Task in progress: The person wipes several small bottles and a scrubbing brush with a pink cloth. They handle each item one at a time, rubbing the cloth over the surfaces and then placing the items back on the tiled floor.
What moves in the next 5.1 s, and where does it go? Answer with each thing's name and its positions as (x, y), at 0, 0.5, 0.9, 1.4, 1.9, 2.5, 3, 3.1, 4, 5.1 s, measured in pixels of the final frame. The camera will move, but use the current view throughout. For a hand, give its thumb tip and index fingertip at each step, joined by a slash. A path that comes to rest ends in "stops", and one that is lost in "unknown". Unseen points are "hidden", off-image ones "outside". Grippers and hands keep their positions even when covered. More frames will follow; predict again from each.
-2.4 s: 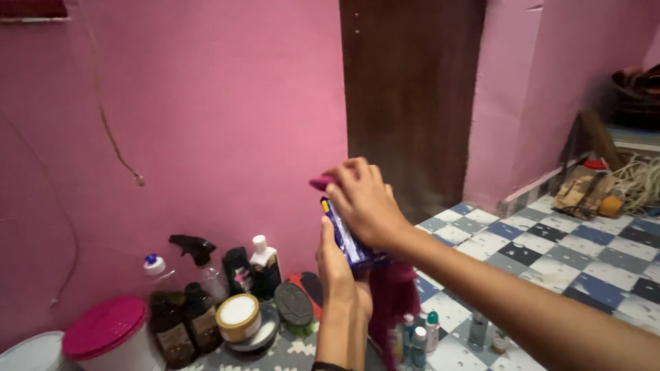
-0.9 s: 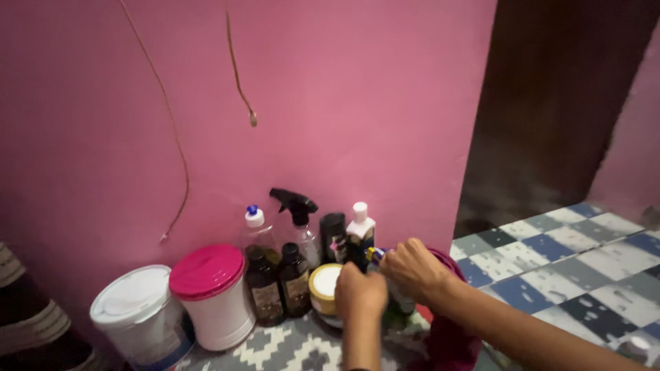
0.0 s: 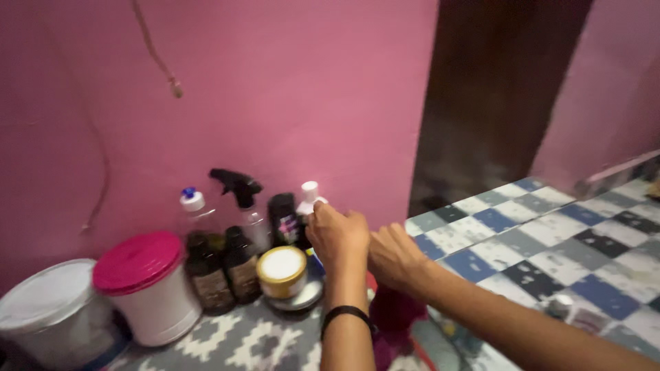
pink cloth: (397, 314) (650, 276) (657, 364) outside (650, 299) outside (474, 144) (599, 262) (581, 211) (451, 88)
white tube with gold cap: (588, 319) (588, 319) (588, 319) (588, 319) (589, 283) (606, 167) (537, 104) (592, 190) (546, 156) (516, 183)
left hand: (346, 212)/(330, 210) (489, 170)/(464, 152) (564, 263)/(550, 243) (557, 307)/(549, 293) (596, 256)/(573, 259) (543, 134)/(574, 133) (477, 143)/(539, 110) (507, 137)/(567, 113) (483, 127)/(521, 123) (448, 141)/(485, 116)
right hand: (375, 264)/(379, 263) (602, 204)/(574, 190) (632, 296)/(599, 281) (585, 330)/(588, 328) (609, 250)/(601, 240) outside/(621, 62) (519, 185)/(480, 140) (517, 110)/(489, 75) (588, 114)/(543, 120) (478, 92)/(442, 62)

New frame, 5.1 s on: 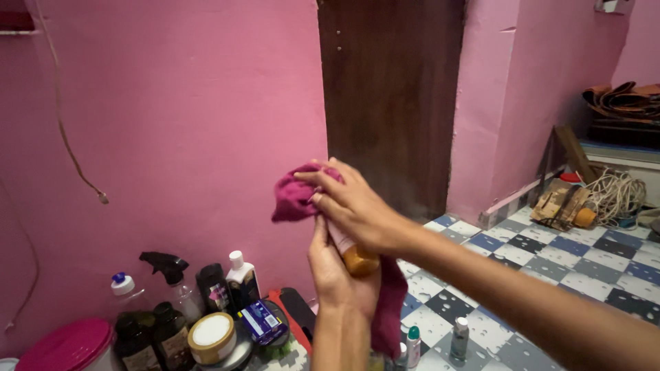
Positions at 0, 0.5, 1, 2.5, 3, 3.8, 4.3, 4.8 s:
pink cloth: (301, 194) (287, 189) (378, 305) (318, 217) (329, 249) (302, 199) (396, 216) (317, 182)
white tube with gold cap: (348, 245) (341, 253) (341, 255) (319, 196) (295, 211) (318, 217) (335, 222) (342, 231)
left hand: (317, 218)/(339, 199) (312, 217)/(336, 194) (304, 216)/(331, 192) (323, 221)/(330, 210) (278, 228)/(299, 217) (311, 196)/(343, 181) (307, 203)/(328, 191) (316, 198)/(342, 189)
right hand: (312, 198)/(297, 177) (298, 237)/(298, 202) (309, 193)/(305, 166) (319, 223)/(321, 203) (339, 264)/(316, 233) (329, 222)/(302, 207) (381, 145)/(372, 136) (324, 207)/(314, 188)

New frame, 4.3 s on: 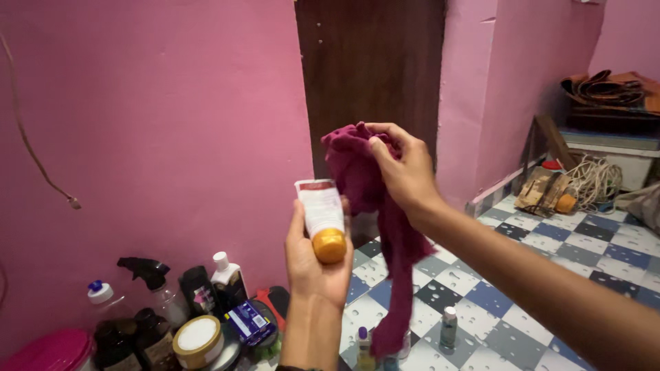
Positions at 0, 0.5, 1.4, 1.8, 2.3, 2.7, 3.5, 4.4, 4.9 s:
pink cloth: (384, 211) (301, 179) (381, 273) (315, 169) (320, 176) (388, 248) (365, 287) (340, 279) (322, 284)
white tube with gold cap: (323, 218) (330, 227) (342, 242) (346, 238) (351, 232) (356, 227) hidden hidden hidden
left hand: (292, 200)/(315, 187) (301, 195)/(328, 184) (317, 209)/(346, 195) (297, 226)/(323, 206) (312, 214)/(344, 197) (328, 196)/(354, 199) (310, 205)/(332, 191) (293, 198)/(324, 171) (272, 199)/(305, 180)
right hand: (366, 138)/(357, 129) (308, 205)/(298, 185) (312, 158)/(307, 160) (302, 209)/(294, 192) (297, 210)/(304, 187) (313, 151)/(323, 164) (300, 168)/(306, 152) (283, 200)/(266, 170) (286, 223)/(268, 195)

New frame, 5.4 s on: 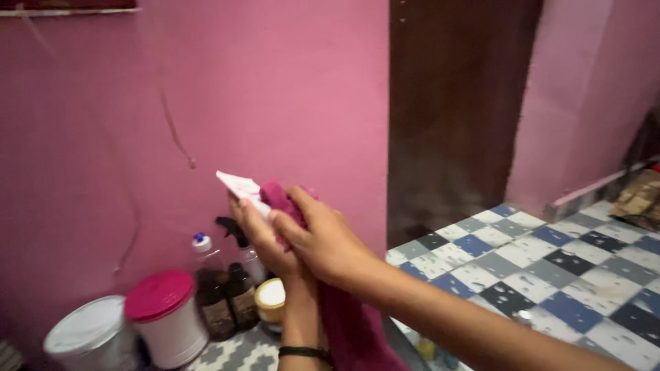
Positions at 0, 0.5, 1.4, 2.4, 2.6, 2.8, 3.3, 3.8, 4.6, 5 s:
pink cloth: (345, 309) (298, 310) (342, 335) (386, 303) (479, 290) (546, 325) (512, 362) outside (484, 252) (499, 289)
white tube with gold cap: (245, 193) (227, 280) (246, 314) (231, 323) stops
white bottle with teal cap: (462, 335) (462, 335) (462, 335) (462, 335) (462, 335) (462, 335) hidden hidden (452, 205) (446, 243)
left hand: (241, 203)/(248, 180) (229, 252)/(233, 246) (242, 296)/(247, 290) (285, 255)/(280, 244) (386, 248)/(386, 236) (441, 273)/(442, 262) (467, 318)/(464, 305) (467, 324)/(460, 306) (397, 173)/(436, 165) (380, 201)/(413, 193)
right hand: (275, 211)/(285, 187) (252, 279)/(241, 249) (312, 303)/(300, 292) (371, 254)/(372, 254) (447, 242)/(465, 240) (505, 277)/(507, 261) (480, 333)/(471, 300) (485, 339)/(489, 332) (448, 166)/(432, 151) (403, 165)/(389, 147)

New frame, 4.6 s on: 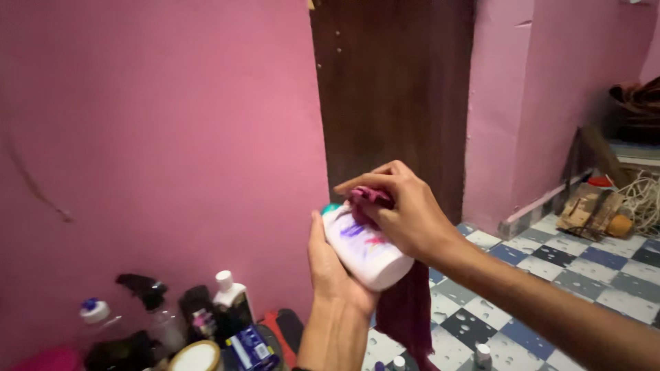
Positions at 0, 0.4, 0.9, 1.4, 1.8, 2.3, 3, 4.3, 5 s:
pink cloth: (404, 299) (412, 351) (322, 362) (316, 337) (247, 255) outside (347, 357) (344, 267) (231, 272)
white bottle with teal cap: (366, 247) (355, 297) (303, 281) (258, 267) (226, 257) (289, 278) hidden (307, 250) (186, 264)
left hand: (314, 212)/(356, 199) (291, 247)/(331, 234) (263, 238)/(294, 221) (257, 238)/(311, 222) (222, 254)/(273, 238) (252, 244)/(275, 230) (269, 239)/(313, 218) (298, 236)/(319, 230) (179, 243)/(223, 225)
right hand: (360, 203)/(343, 188) (301, 208)/(284, 188) (248, 263)/(236, 242) (261, 238)/(253, 197) (254, 303)/(246, 261) (277, 278)/(272, 237) (258, 242)/(243, 219) (283, 142)/(292, 166) (191, 313)/(222, 232)

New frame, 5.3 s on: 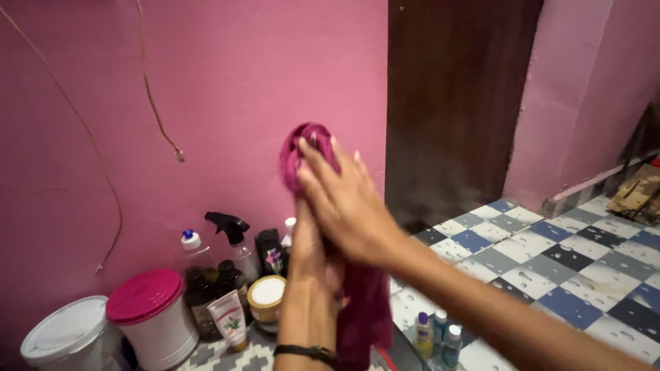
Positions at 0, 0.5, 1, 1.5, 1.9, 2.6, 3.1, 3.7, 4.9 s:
pink cloth: (361, 294) (306, 308) (316, 336) (313, 355) (312, 352) (426, 305) (486, 349) (500, 350) (458, 249)
white bottle with teal cap: (241, 196) (161, 209) (152, 326) (175, 342) (182, 333) (210, 335) stops
yellow bottle with purple cap: (424, 336) hidden hidden hidden hidden hidden hidden hidden (397, 162)
left hand: (294, 184)/(331, 172) (219, 202)/(233, 199) (188, 321)/(171, 303) (199, 340)/(190, 322) (186, 330)/(187, 317) (348, 249)/(344, 234) (431, 322)/(427, 311) (423, 302)/(424, 298) (370, 137)/(368, 130)
right hand: (307, 170)/(306, 137) (260, 224)/(264, 209) (285, 304)/(281, 296) (286, 327)/(281, 316) (289, 323)/(284, 315) (410, 254)/(398, 252) (470, 314)/(461, 311) (483, 308)/(473, 300) (403, 130)/(409, 140)

